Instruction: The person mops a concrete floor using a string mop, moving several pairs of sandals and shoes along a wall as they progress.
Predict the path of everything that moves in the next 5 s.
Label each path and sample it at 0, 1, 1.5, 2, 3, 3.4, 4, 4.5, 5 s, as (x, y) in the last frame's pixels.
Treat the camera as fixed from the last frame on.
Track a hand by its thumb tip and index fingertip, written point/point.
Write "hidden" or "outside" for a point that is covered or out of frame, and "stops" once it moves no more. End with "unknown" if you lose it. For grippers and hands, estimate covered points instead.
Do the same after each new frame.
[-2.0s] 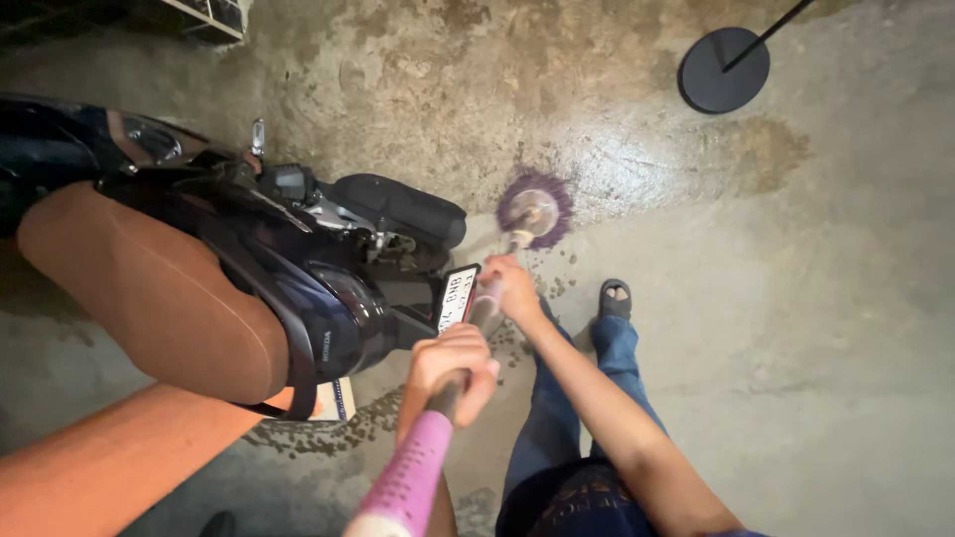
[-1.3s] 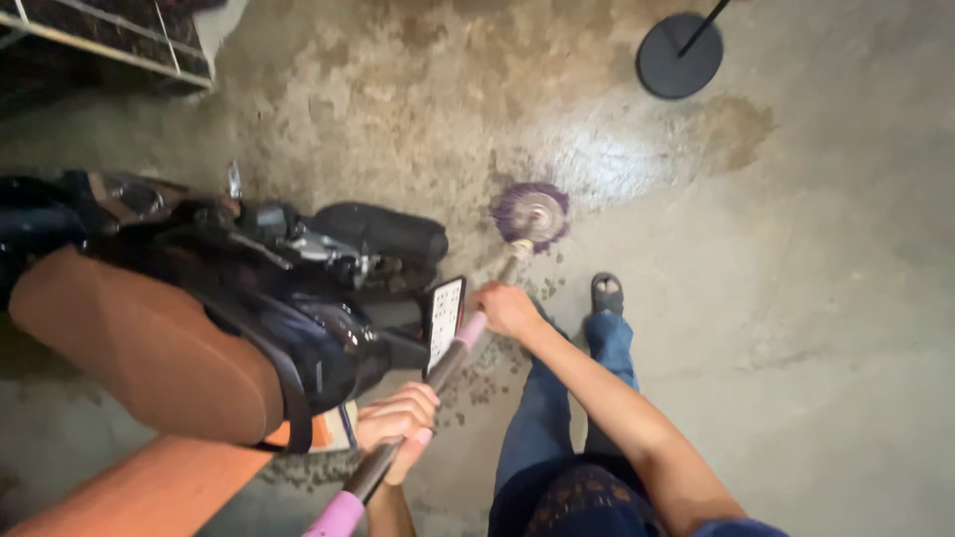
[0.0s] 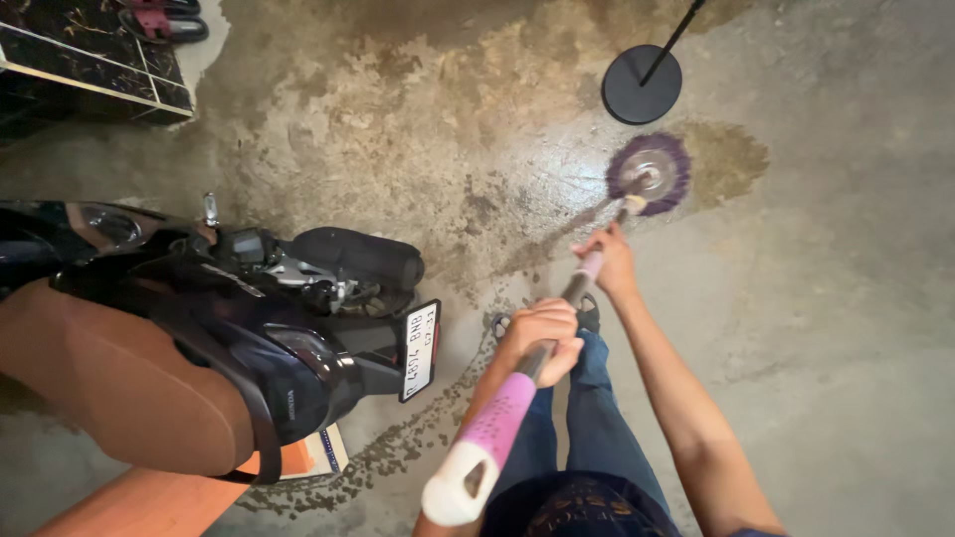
purple string mop with pink-grip handle: (588, 270) (358, 280) (501, 273) (685, 254) (473, 274) (340, 321) (396, 356) (619, 366) (724, 358)
left hand: (574, 346)/(553, 346) (314, 309)/(296, 323) (455, 340)/(443, 346) (660, 323)/(649, 327) (442, 316)/(432, 325) (306, 354)/(297, 368) (365, 429)/(356, 440) (622, 461)/(614, 462) (761, 464)/(742, 465)
right hand: (575, 250)/(590, 250) (380, 271)/(388, 266) (514, 263)/(515, 261) (672, 247)/(685, 226) (481, 269)/(486, 255) (357, 318)/(356, 305) (418, 335)/(418, 327) (612, 337)/(610, 330) (687, 324)/(703, 317)

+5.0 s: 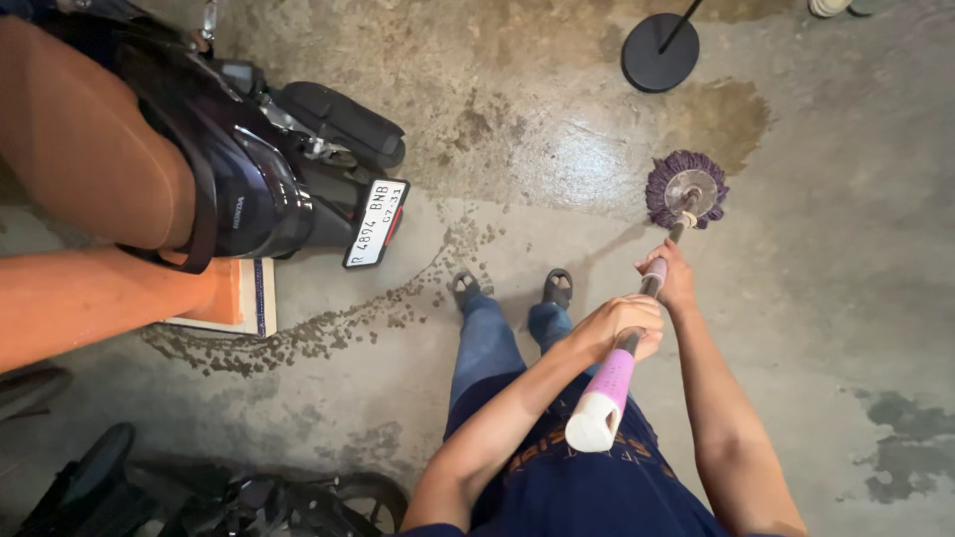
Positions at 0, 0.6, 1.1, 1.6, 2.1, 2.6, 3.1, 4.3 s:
purple string mop with pink-grip handle: (654, 277) (451, 270) (341, 258) (437, 279) (623, 314) (637, 313) (478, 303) (442, 346)
left hand: (654, 343)/(639, 340) (438, 309)/(427, 308) (311, 285)/(291, 290) (408, 329)/(396, 330) (601, 374)/(590, 371) (617, 380)/(603, 376) (459, 376)/(441, 368) (431, 421)/(414, 419)
right hand: (633, 263)/(648, 259) (451, 268)/(459, 261) (358, 257)/(363, 250) (454, 275)/(454, 269) (619, 302)/(623, 296) (623, 294)/(638, 292) (481, 291)/(489, 285) (448, 329)/(449, 323)

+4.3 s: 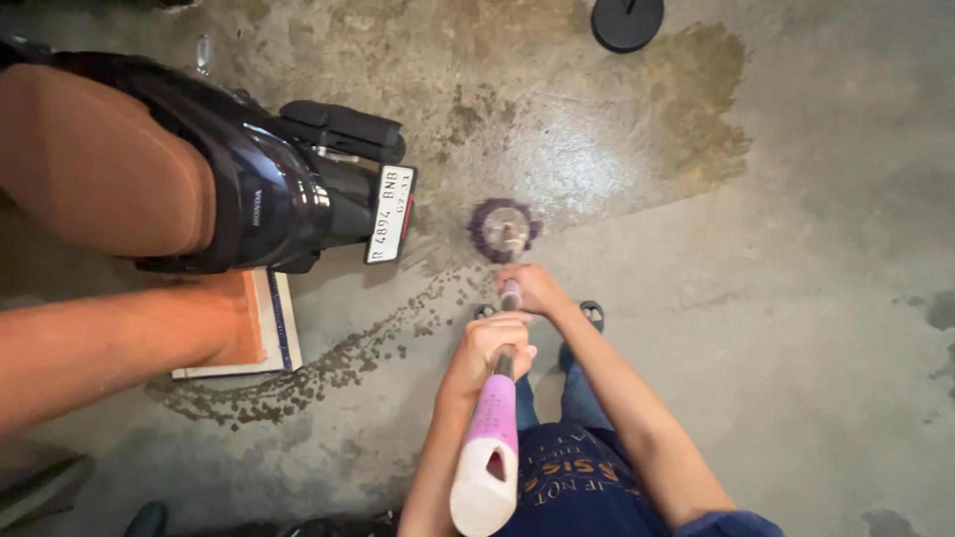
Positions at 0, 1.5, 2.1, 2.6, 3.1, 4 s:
purple string mop with pink-grip handle: (510, 297) (624, 301) (392, 343) (360, 368) (512, 350) (439, 343)
left hand: (533, 350)/(515, 351) (643, 373)/(627, 373) (384, 408)/(368, 412) (335, 445)/(317, 452) (484, 425)/(473, 430) (399, 410)/(388, 412)
right hand: (503, 296)/(502, 290) (601, 294)/(613, 289) (399, 338)/(402, 327) (375, 355)/(378, 350) (521, 333)/(523, 328) (442, 338)/(459, 324)

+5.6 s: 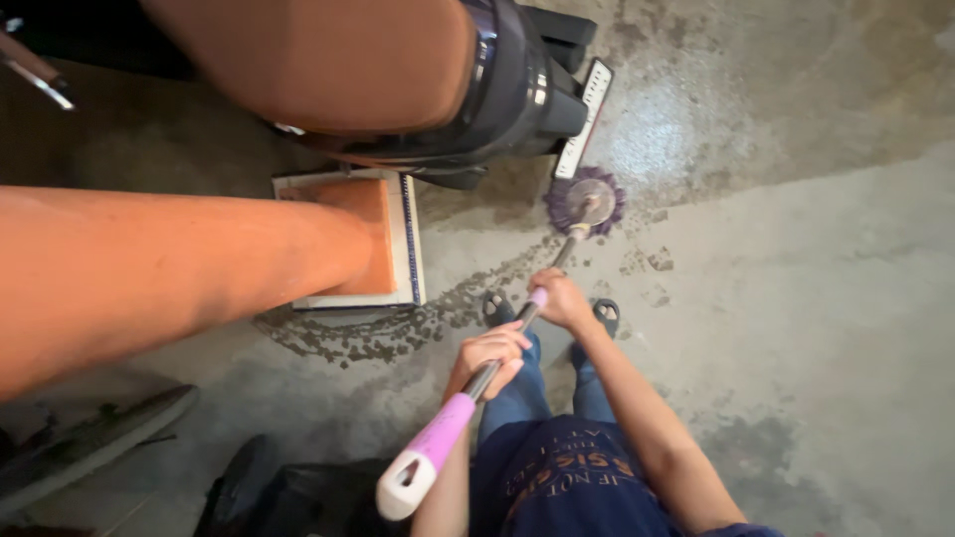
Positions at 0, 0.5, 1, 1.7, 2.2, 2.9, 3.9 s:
purple string mop with pink-grip handle: (536, 301) (693, 307) (624, 310) (391, 356) (435, 362) (691, 356) (546, 387)
left hand: (518, 360)/(505, 368) (686, 368)/(677, 370) (622, 379)/(608, 381) (384, 411)/(362, 419) (438, 426)/(424, 433) (680, 425)/(674, 427) (550, 487)/(533, 486)
right hand: (531, 301)/(534, 292) (670, 298)/(681, 292) (599, 307)/(618, 299) (389, 351)/(396, 337) (436, 360)/(437, 347) (673, 348)/(677, 339) (529, 374)/(538, 364)

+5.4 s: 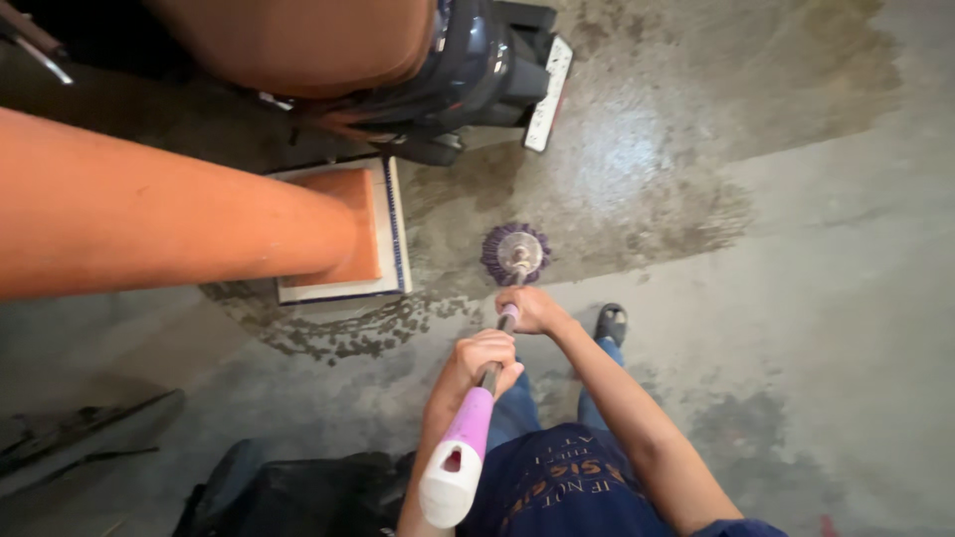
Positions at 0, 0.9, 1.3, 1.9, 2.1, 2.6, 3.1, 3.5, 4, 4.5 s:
purple string mop with pink-grip handle: (509, 316) (694, 292) (698, 287) (679, 290) (677, 293) (695, 277) (752, 275) (781, 246) (830, 215) (810, 210)
left hand: (520, 379)/(506, 374) (724, 342)/(705, 341) (733, 323)/(714, 321) (697, 337)/(680, 330) (698, 340)/(682, 334) (721, 320)/(702, 317) (815, 304)/(790, 301) (851, 264)/(829, 265) (898, 222)/(878, 226) (906, 208)/(880, 210)
right hand: (506, 324)/(506, 314) (660, 294)/(669, 282) (674, 295)/(676, 279) (653, 289)/(655, 282) (653, 285)/(650, 286) (661, 286)/(664, 276) (707, 281)/(703, 266) (733, 265)/(731, 246) (785, 239)/(787, 236) (756, 230)/(753, 220)

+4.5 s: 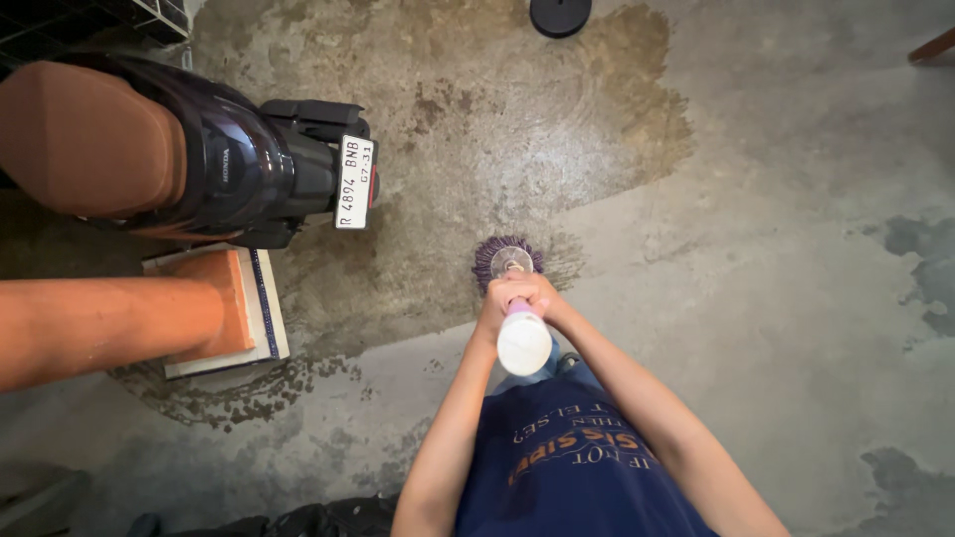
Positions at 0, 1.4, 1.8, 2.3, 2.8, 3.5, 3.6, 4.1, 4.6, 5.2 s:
purple string mop with pink-grip handle: (516, 294) (760, 255) (785, 241) (661, 263) (546, 293) (699, 244) (737, 239) (837, 226) (742, 256) (604, 320)
left hand: (546, 304)/(525, 308) (806, 297)/(799, 294) (817, 284)/(807, 285) (734, 305)/(711, 306) (600, 303)/(588, 311) (741, 273)/(729, 274) (775, 266)/(765, 268) (879, 254)/(863, 257) (798, 277)/(780, 282) (660, 331)/(647, 334)
right hand: (507, 303)/(505, 293) (731, 265)/(730, 259) (736, 253)/(751, 244) (619, 282)/(631, 274) (520, 315)/(524, 304) (673, 260)/(673, 251) (710, 251)/(711, 243) (798, 235)/(804, 227) (704, 269)/(706, 258) (594, 322)/(577, 311)

